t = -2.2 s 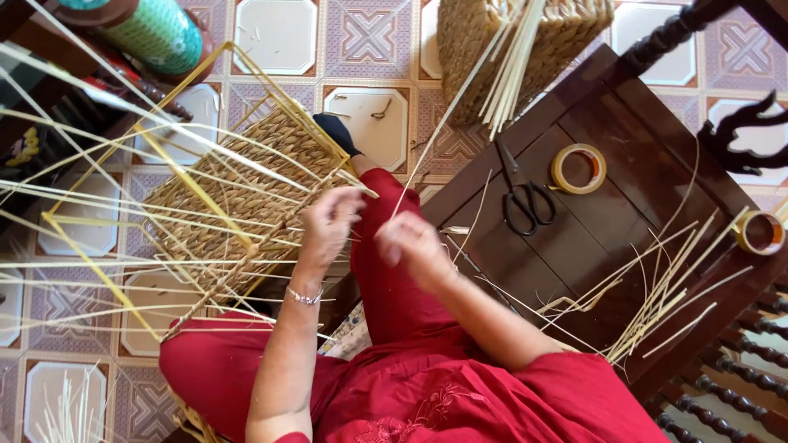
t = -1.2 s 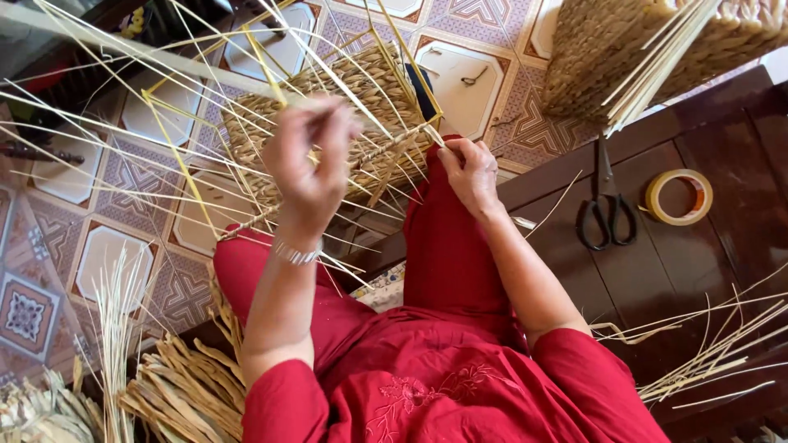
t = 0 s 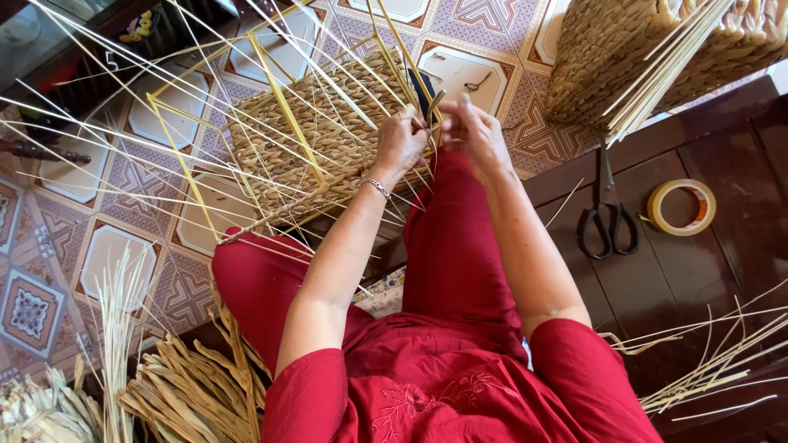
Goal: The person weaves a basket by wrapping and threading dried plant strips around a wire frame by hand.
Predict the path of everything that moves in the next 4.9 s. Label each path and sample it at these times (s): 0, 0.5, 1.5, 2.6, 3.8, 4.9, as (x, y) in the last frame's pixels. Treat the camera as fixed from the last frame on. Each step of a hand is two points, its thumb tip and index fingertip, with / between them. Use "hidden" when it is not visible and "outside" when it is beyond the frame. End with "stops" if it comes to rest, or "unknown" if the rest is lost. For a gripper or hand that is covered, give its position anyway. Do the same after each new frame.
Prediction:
left hand: (426, 126)/(423, 126) (425, 124)/(428, 121) (418, 138)/(428, 111) (433, 127)/(429, 127) (426, 138)/(413, 99) (293, 216)/(293, 212)
right hand: (459, 105)/(443, 113) (432, 147)/(433, 137) (447, 130)/(446, 138) (456, 121)/(460, 124) (432, 120)/(440, 108) (433, 117)/(442, 105)

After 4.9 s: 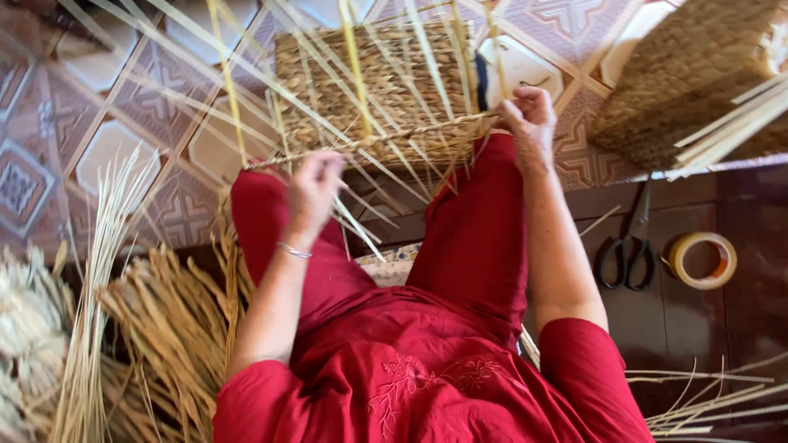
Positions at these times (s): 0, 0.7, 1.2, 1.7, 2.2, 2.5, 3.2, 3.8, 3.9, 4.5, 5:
yellow wire basket frame with woven base: (369, 86) (355, 89) (370, 82) (371, 92) (375, 95) (390, 93) (374, 97) (374, 92) (374, 92) (381, 80) (375, 76)
left hand: (339, 163)/(339, 160) (243, 146)/(247, 144) (258, 122)/(261, 124) (282, 166)/(261, 150) (278, 140)/(267, 124) (280, 124)/(261, 104) (385, 139)/(379, 141) (203, 168)/(200, 163) (189, 185)/(171, 175) (270, 131)/(251, 135) (301, 86)/(225, 42)
right hand: (503, 102)/(515, 91) (498, 119)/(492, 127) (515, 120)/(509, 132) (522, 109)/(519, 116) (535, 96)/(538, 91) (548, 112)/(563, 91) (589, 200)/(598, 192) (601, 237)/(623, 221) (601, 232)/(623, 217) (566, 158)/(574, 148) (506, 77)/(561, 18)

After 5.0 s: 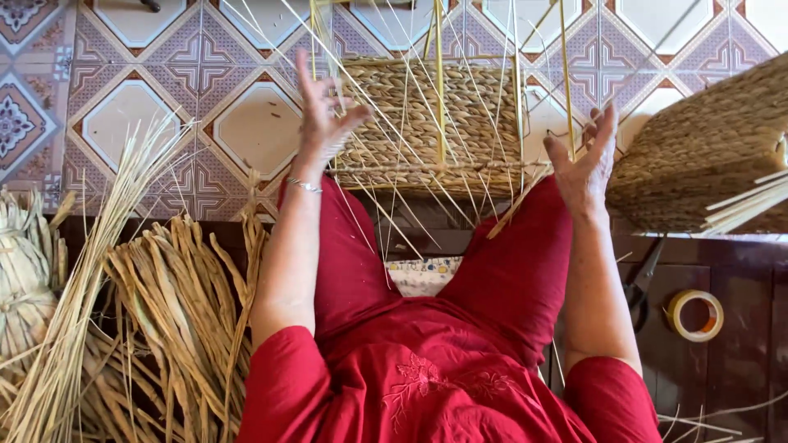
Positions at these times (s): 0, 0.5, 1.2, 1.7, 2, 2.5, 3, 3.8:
yellow wire basket frame with woven base: (431, 117) (431, 117) (439, 105) (429, 102) (424, 109) (423, 96) (420, 112) (428, 118)
long thin pale plant strip: (485, 82) (485, 82) (578, 40) (552, 33) (530, 38) hidden hidden hidden
left hand: (367, 109)/(299, 51) (329, 60)/(274, 33) outside unknown
right hand: (552, 141)/(615, 104) (606, 175)/(614, 164) (550, 153)/(556, 138) (533, 149)/(535, 146) (531, 144)/(532, 149) (554, 140)/(559, 124) (514, 173)/(520, 169) (498, 181)/(486, 176)

